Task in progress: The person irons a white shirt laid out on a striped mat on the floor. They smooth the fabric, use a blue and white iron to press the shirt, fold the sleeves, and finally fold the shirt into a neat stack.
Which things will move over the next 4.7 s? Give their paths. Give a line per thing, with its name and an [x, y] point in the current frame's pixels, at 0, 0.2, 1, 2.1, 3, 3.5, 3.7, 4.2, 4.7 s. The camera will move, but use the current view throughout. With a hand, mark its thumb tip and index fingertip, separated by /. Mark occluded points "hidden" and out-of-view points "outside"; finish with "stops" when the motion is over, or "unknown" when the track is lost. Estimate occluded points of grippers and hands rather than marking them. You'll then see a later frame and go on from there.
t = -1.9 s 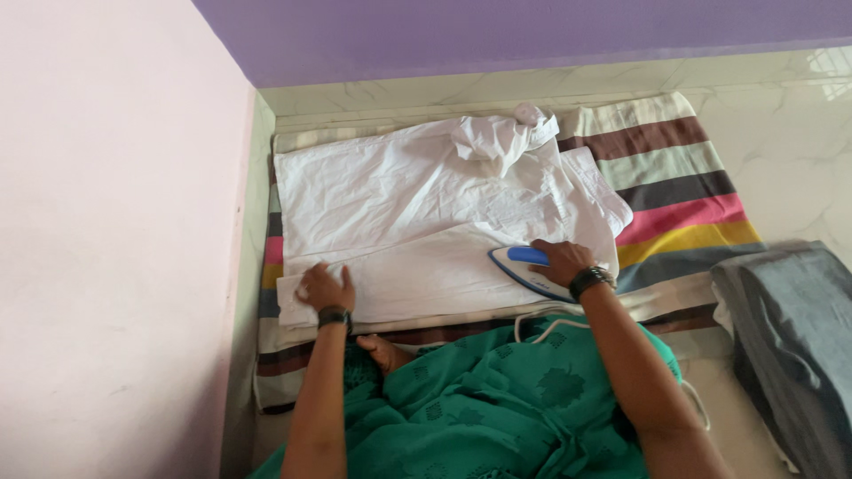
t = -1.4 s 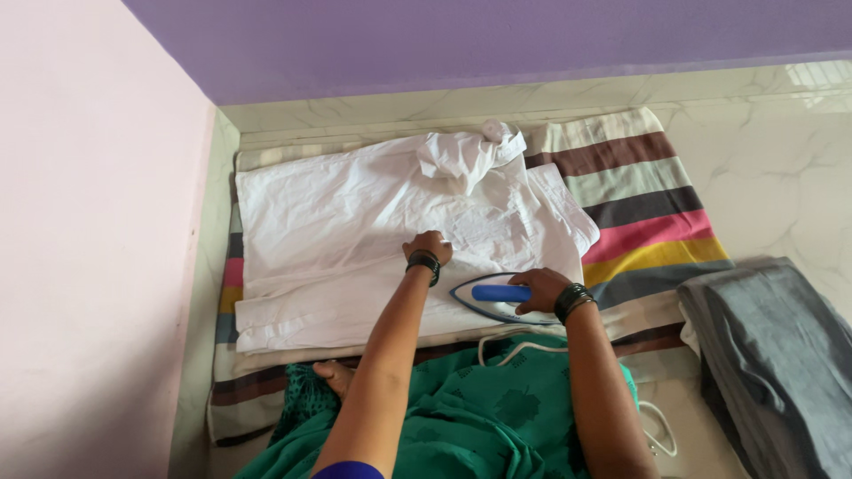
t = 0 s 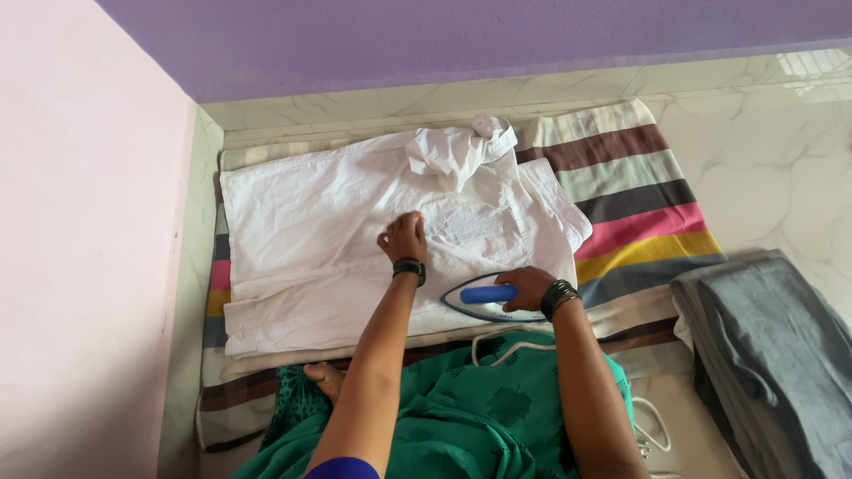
blue and white iron: [490, 297] [495, 288] [476, 273] [456, 271] [446, 290] [427, 286] [421, 284] [408, 298] [384, 290]
left hand: [420, 219]/[417, 213] [427, 256]/[425, 238] [404, 294]/[375, 261] [383, 324]/[355, 269] [360, 332]/[314, 285] [357, 328]/[309, 283] [356, 327]/[309, 283] [351, 317]/[305, 283] [349, 316]/[302, 284]
right hand: [507, 311]/[499, 287] [506, 298]/[503, 275] [479, 272]/[475, 240] [459, 266]/[456, 235] [450, 285]/[446, 254] [429, 281]/[424, 251] [424, 279]/[418, 247] [411, 294]/[403, 264] [388, 283]/[378, 253]

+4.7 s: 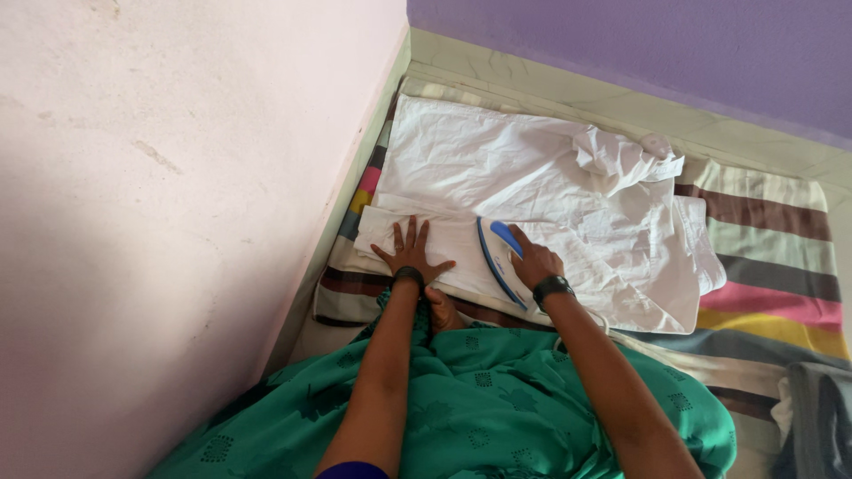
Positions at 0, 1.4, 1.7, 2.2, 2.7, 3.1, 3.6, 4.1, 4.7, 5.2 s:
blue and white iron: [503, 258] [468, 248] [473, 259] [458, 254] [422, 236] [433, 254] [436, 257] [427, 248] [443, 259] [460, 269]
left hand: [456, 267]/[426, 222] [454, 269]/[421, 221] [454, 269]/[420, 220] [422, 266]/[394, 216] [369, 244]/[351, 223] [357, 237]/[344, 229] [360, 239]/[344, 228] [368, 243]/[357, 236] stops
right hand: [511, 253]/[512, 224] [474, 246]/[468, 217] [480, 257]/[476, 227] [462, 251]/[457, 221] [432, 235]/[424, 205] [440, 252]/[431, 221] [445, 256]/[433, 227] [435, 246]/[419, 222] [451, 258]/[431, 236] [466, 272]/[448, 249]

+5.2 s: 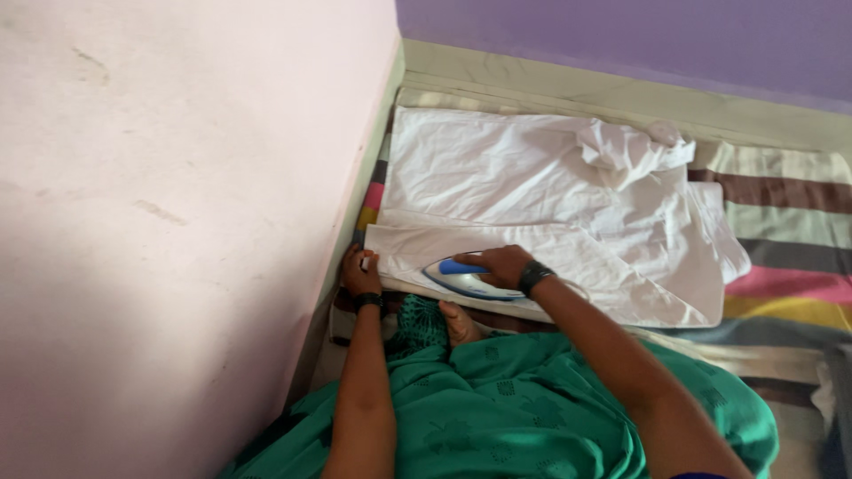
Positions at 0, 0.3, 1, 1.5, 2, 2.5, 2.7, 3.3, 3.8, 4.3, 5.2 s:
blue and white iron: [469, 275] [581, 291] [577, 294] [641, 306] [637, 294] outside outside [847, 347] [827, 344] stops
white shirt: [549, 217] [553, 213] [569, 218] [569, 218] [569, 218] [569, 218] [569, 218] [569, 218] [569, 218] [569, 218] [556, 224]
left hand: [375, 254]/[369, 254] [377, 253]/[374, 253] [453, 278]/[440, 245] [457, 277]/[445, 246] [455, 275]/[442, 244] [453, 270]/[439, 238] [452, 270]/[438, 237] [455, 267]/[438, 235] [413, 234]/[410, 225] [408, 160]/[391, 145] [405, 119]/[389, 134]
right hand: [475, 277]/[455, 255] [591, 295]/[567, 270] [565, 304]/[550, 277] [632, 317]/[621, 287] [627, 298]/[630, 269] [850, 320]/outside [839, 332]/outside [810, 339]/[823, 348] [751, 318]/[759, 311] [597, 187]/[611, 189] [642, 258]/[650, 265]

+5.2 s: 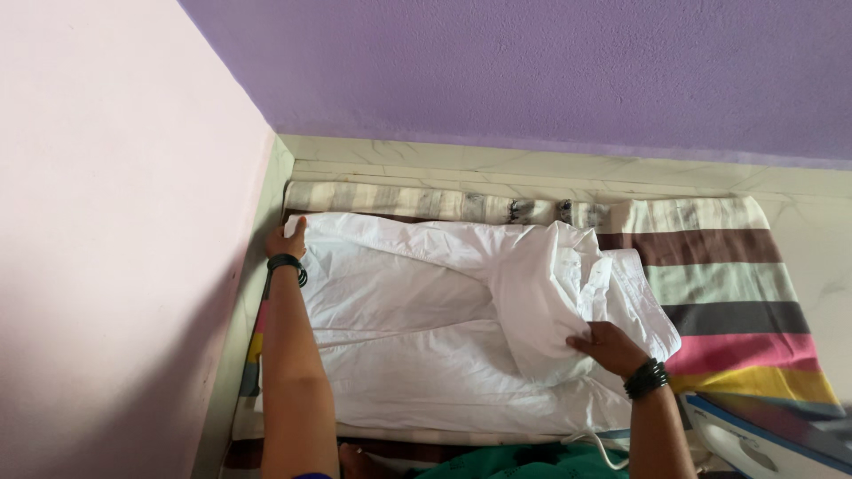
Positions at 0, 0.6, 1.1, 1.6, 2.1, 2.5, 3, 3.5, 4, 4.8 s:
white shirt: [466, 323] [468, 338] [453, 341] [462, 338] [464, 334] [452, 333] [464, 330] [468, 337] [470, 335] [453, 336]
left hand: [305, 214]/[295, 228] [296, 309]/[297, 311] [274, 304]/[245, 302] [481, 319]/[471, 280] [489, 330]/[469, 280] [475, 318]/[475, 291] [458, 314]/[465, 303] [290, 327]/[284, 289] [274, 322]/[292, 290] [401, 286]/[392, 259]
right hand: [572, 336]/[583, 340] [620, 339]/[626, 348] [600, 337]/[611, 341] [590, 274]/[588, 255] [608, 293]/[614, 272] [543, 282]/[563, 253] [585, 300]/[599, 271] [513, 354]/[494, 300] [535, 356]/[500, 320] [582, 280]/[591, 280]

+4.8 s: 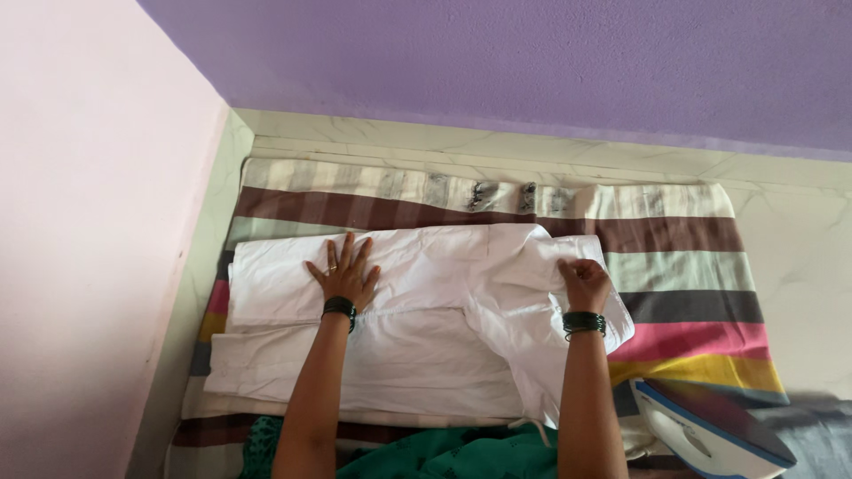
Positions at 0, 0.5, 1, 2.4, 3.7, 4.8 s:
left hand: [376, 268]/[367, 241] [555, 234]/[551, 226] [542, 207]/[543, 211] [497, 258]/[480, 222] [496, 235]/[500, 217] [289, 263]/[261, 242]
right hand: [558, 262]/[568, 262] [545, 281]/[546, 289] [560, 299]/[566, 273] [560, 277]/[588, 267] [535, 267]/[561, 234] [520, 273]/[552, 244]

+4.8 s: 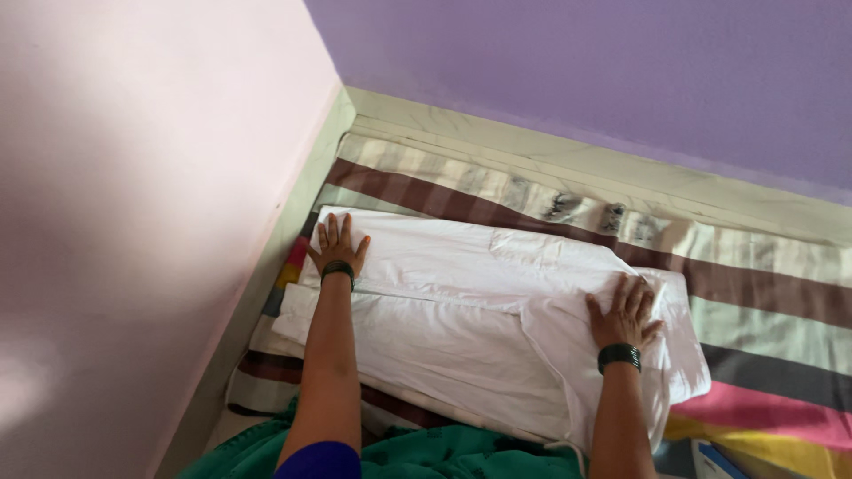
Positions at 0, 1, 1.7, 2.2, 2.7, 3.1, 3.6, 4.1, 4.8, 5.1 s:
blue and white iron: [722, 463] [722, 463] [763, 382] [416, 268] [370, 269] [356, 267] [348, 267] [353, 262] [351, 240] [368, 253]
left hand: [367, 240]/[347, 216] [432, 324]/[418, 289] [427, 334]/[408, 302] [369, 296]/[339, 272] [363, 296]/[322, 274] [361, 297]/[320, 277] [361, 298]/[325, 277] [361, 297]/[329, 279] [361, 297]/[334, 278] [360, 297]/[337, 279]
right hand: [588, 296]/[629, 273] outside [770, 398]/[812, 411] [419, 267]/[418, 247] [366, 263]/[353, 245] [353, 264]/[336, 245] [344, 265]/[327, 246] [343, 252]/[329, 231] [341, 229]/[334, 207] [359, 240]/[348, 217]

